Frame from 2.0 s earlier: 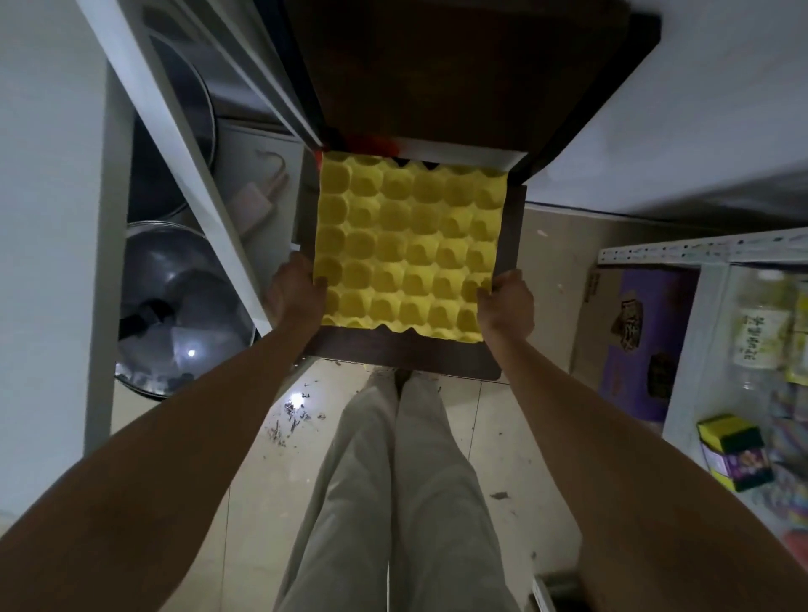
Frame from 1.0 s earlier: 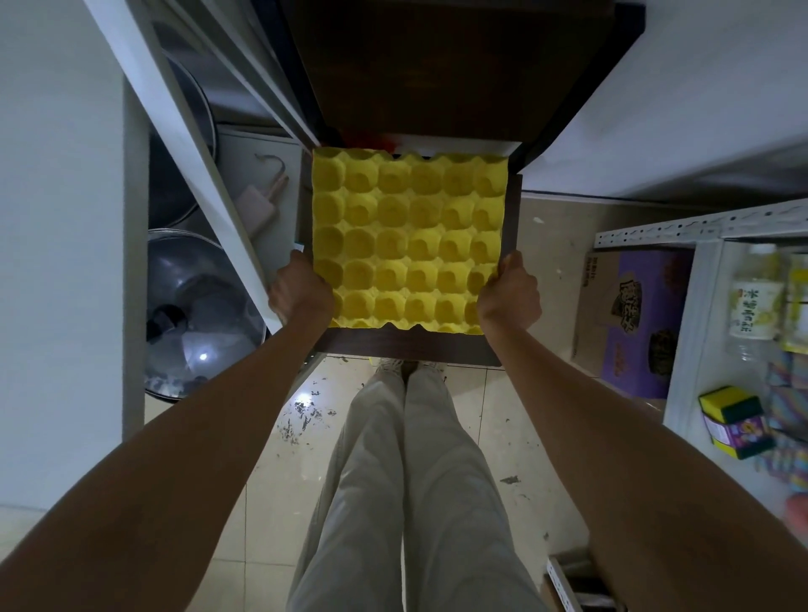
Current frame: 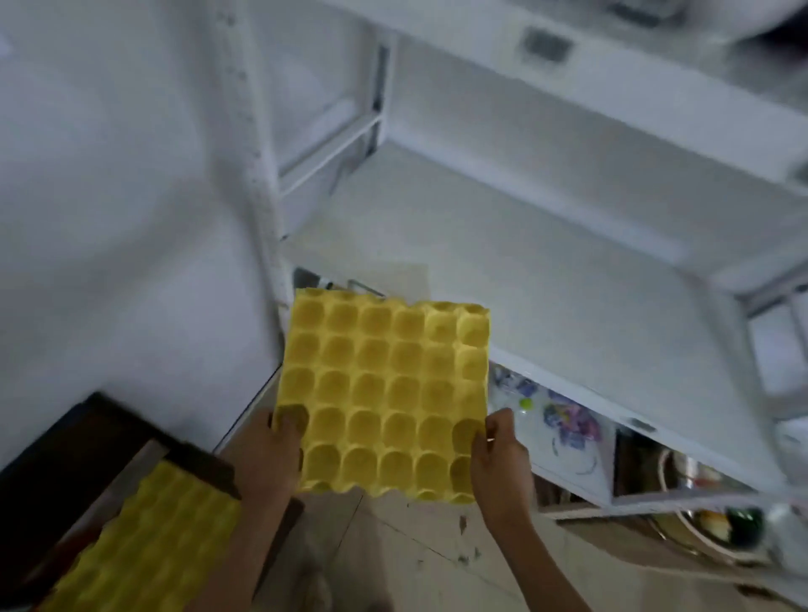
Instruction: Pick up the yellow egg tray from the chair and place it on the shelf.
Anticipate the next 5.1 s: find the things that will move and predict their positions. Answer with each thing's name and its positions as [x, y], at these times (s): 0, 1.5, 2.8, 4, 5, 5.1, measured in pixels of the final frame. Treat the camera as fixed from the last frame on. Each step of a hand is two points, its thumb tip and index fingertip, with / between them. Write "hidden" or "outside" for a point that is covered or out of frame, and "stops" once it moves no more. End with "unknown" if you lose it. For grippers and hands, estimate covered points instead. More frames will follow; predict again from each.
yellow egg tray: [384, 394] [399, 197] [402, 205] stops
yellow egg tray: [145, 545] [145, 545] [145, 545] [145, 545] [120, 549] [121, 549]
left hand: [287, 410]/[290, 433] [346, 178]/[337, 186] [352, 283]/[323, 262] outside outside outside
right hand: [485, 435]/[487, 438] [436, 226]/[442, 230] [421, 282]/[412, 255] [305, 575]/[299, 554] [225, 494]/[228, 485] [221, 493]/[226, 486]

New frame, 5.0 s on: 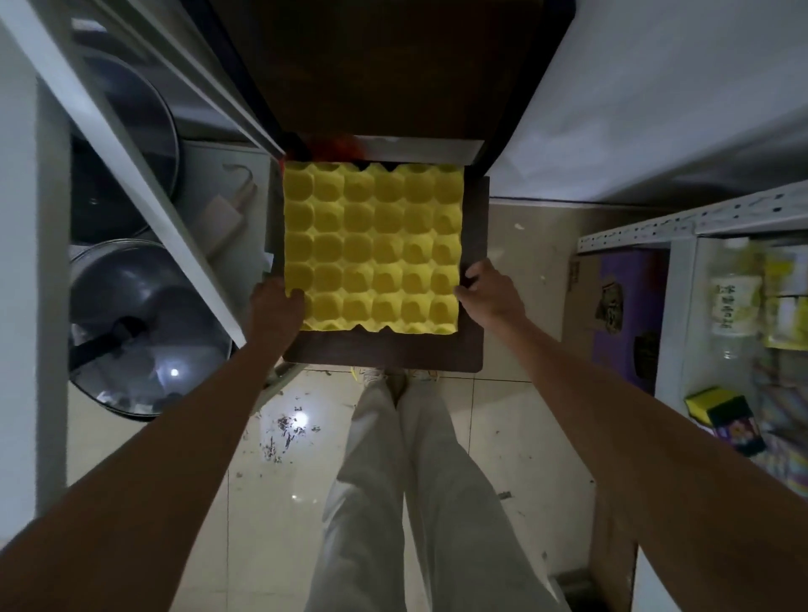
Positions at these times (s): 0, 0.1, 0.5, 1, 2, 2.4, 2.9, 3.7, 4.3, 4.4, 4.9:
yellow egg tray: [372, 247] [375, 247] [378, 245] [383, 248] [484, 287] [637, 493] outside outside outside outside outside
left hand: [293, 295]/[287, 295] [293, 289]/[282, 287] [288, 283]/[281, 288] [286, 281]/[281, 277] [369, 283]/[359, 274] [604, 511]/[599, 495] outside outside outside outside outside
right hand: [458, 285]/[467, 277] [456, 276]/[464, 275] [455, 270]/[465, 275] [458, 266]/[472, 269] [601, 387]/[614, 392] outside outside outside outside outside outside

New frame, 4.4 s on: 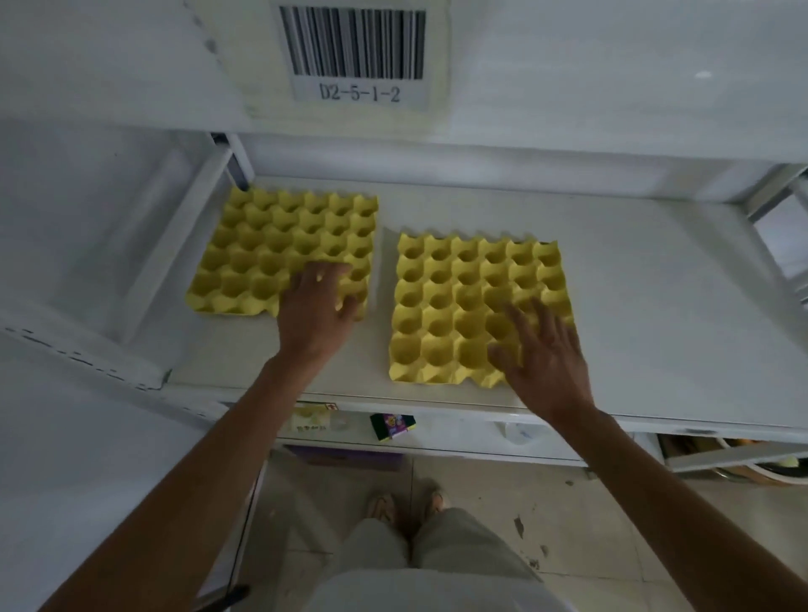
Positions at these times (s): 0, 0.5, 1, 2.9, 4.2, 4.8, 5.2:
yellow egg tray: [480, 307] [464, 250] [457, 224] hidden hidden hidden hidden
left hand: [351, 296]/[346, 270] [345, 308]/[343, 276] [346, 305]/[342, 276] outside outside outside outside
right hand: [496, 342]/[513, 302] [444, 282]/[461, 262] [438, 248]/[453, 228] outside outside outside outside

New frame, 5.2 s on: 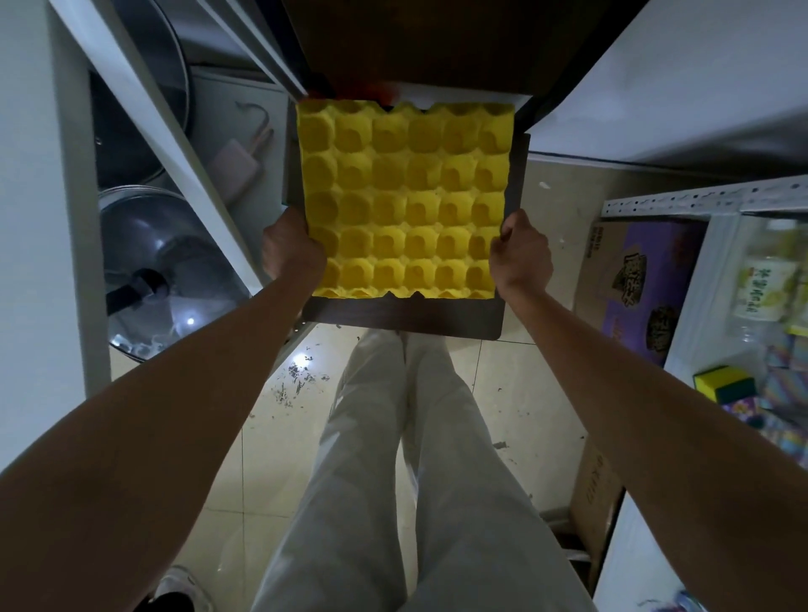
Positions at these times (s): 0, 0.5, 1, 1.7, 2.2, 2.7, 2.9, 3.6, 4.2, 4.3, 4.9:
yellow egg tray: [404, 199] [488, 244] outside outside outside outside outside outside stops
left hand: [292, 241]/[299, 237] [369, 261]/[353, 243] [673, 538]/[658, 545] outside outside outside outside outside outside outside [338, 529]/[324, 456]
right hand: [505, 236]/[504, 235] [583, 317]/[601, 316] outside outside outside outside outside outside outside outside [483, 512]/[500, 459]

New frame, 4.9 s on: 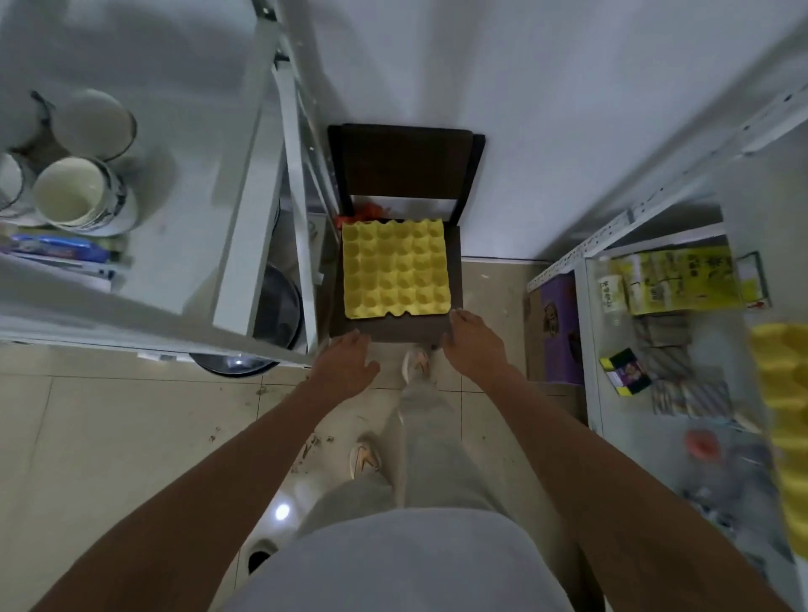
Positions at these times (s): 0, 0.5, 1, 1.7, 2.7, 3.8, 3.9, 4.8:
yellow egg tray: [395, 268] [396, 256] [394, 265] [395, 264] [399, 273] [419, 257] [433, 260] [603, 548]
left hand: [375, 360]/[365, 333] [354, 285]/[349, 286] [342, 276]/[341, 279] [337, 269]/[338, 271] [344, 281]/[339, 263] [366, 265]/[366, 248] [377, 262]/[378, 246] [562, 451]/[583, 457]
right hand: [449, 332]/[455, 317] [450, 271]/[448, 271] [451, 272]/[449, 274] [446, 270]/[449, 272] [445, 280]/[444, 271] [472, 280]/[468, 264] [486, 283]/[487, 271] outside

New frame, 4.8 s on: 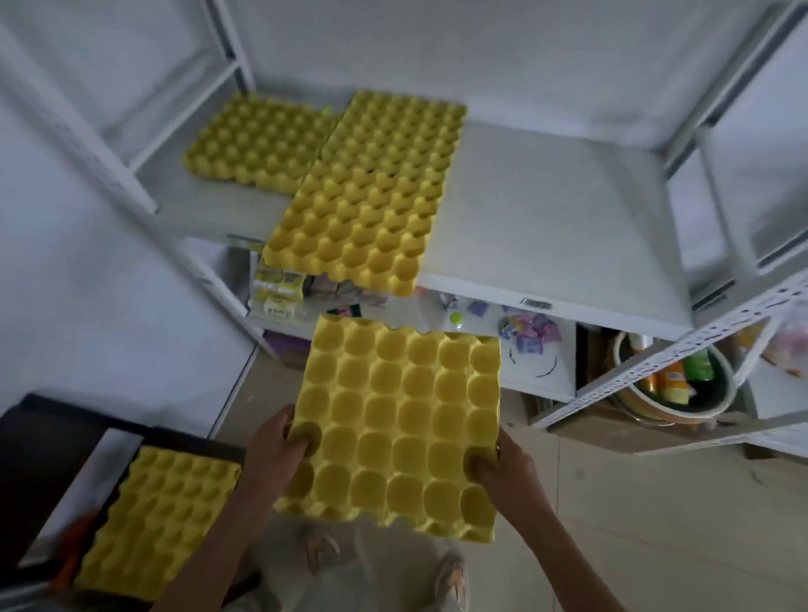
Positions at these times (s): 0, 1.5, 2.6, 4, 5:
yellow egg tray: [396, 423] [520, 209] [526, 151] hidden hidden
yellow egg tray: [158, 520] [158, 520] [158, 520] [158, 520] [183, 512]
left hand: [302, 439]/[312, 421] [429, 200]/[426, 173] [435, 178]/[430, 158] outside [153, 575]/[141, 596]
right hand: [478, 464]/[469, 431] [513, 232]/[520, 211] [496, 169]/[504, 147] [184, 517]/[207, 494] [202, 447]/[207, 443]

